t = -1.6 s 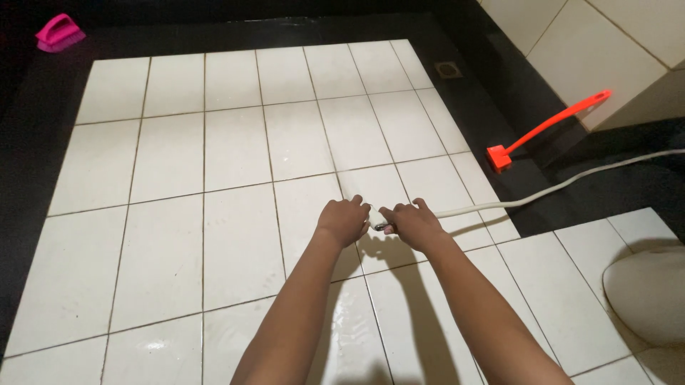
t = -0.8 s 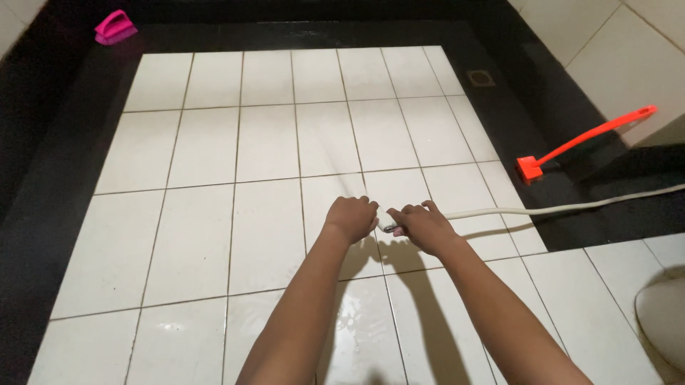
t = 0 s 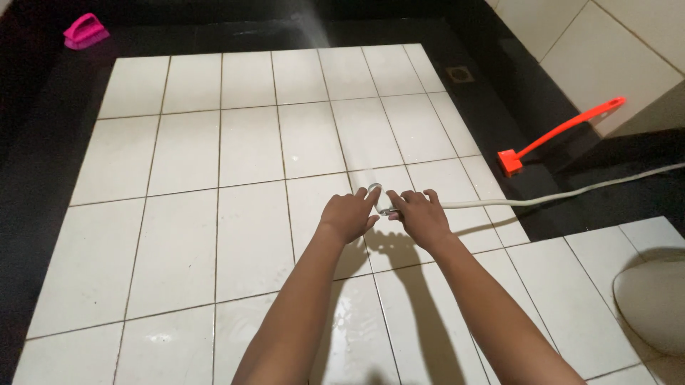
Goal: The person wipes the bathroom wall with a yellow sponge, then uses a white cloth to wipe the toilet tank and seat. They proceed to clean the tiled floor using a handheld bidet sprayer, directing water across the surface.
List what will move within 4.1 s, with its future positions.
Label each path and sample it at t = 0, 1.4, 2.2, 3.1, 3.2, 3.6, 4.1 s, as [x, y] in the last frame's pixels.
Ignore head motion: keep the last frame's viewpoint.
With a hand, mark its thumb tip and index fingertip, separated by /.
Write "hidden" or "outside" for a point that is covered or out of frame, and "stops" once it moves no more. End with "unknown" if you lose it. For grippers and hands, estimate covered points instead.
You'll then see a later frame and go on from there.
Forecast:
white handheld bidet sprayer with hose: [383, 207] [405, 207] [420, 207] [415, 206] [416, 206] [413, 208] [405, 212]
left hand: [375, 219]/[373, 189] [377, 220]/[369, 203] [401, 231]/[399, 211] [395, 230]/[392, 209] [395, 229]/[392, 208] [395, 230]/[392, 209] [390, 232]/[387, 212]
right hand: [393, 214]/[390, 194] [408, 218]/[420, 216] [419, 219]/[433, 218] [417, 218]/[430, 214] [417, 218]/[430, 216] [416, 219]/[427, 218] [408, 222]/[417, 213]

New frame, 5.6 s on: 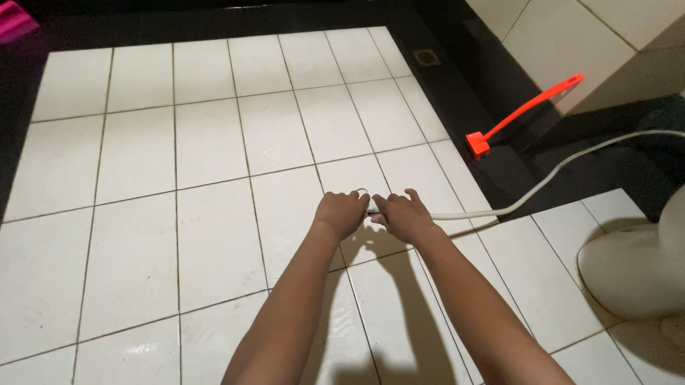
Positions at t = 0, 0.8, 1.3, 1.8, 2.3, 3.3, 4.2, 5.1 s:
white handheld bidet sprayer with hose: [371, 207] [371, 207] [373, 208] [373, 208] [373, 205] [389, 197] stops
right hand: [373, 218]/[376, 200] [373, 218]/[377, 200] [374, 217]/[377, 199] [375, 218]/[377, 199] [376, 215]/[382, 200] [393, 209]/[403, 204] stops

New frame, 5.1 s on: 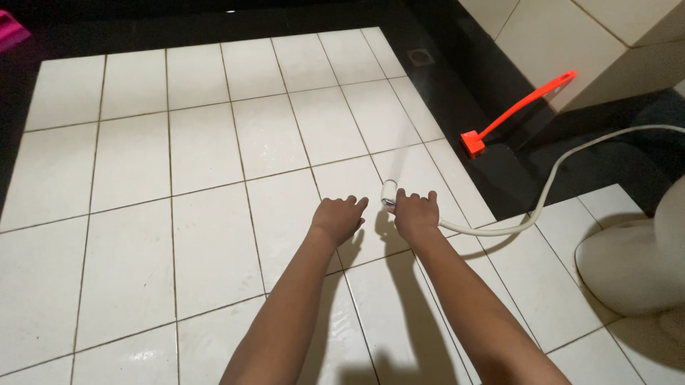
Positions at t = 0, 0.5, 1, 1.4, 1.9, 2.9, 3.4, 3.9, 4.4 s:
white handheld bidet sprayer with hose: [389, 198] [387, 198] [380, 199] [375, 204] [371, 209] [372, 207] [371, 207] [381, 200] [371, 206]
right hand: [392, 209]/[404, 201] [391, 209]/[402, 201] [386, 211]/[395, 203] [379, 212]/[386, 199] [373, 218]/[381, 208] [376, 216]/[382, 201] [375, 216]/[380, 203] [385, 211]/[395, 203] [376, 215]/[383, 204]

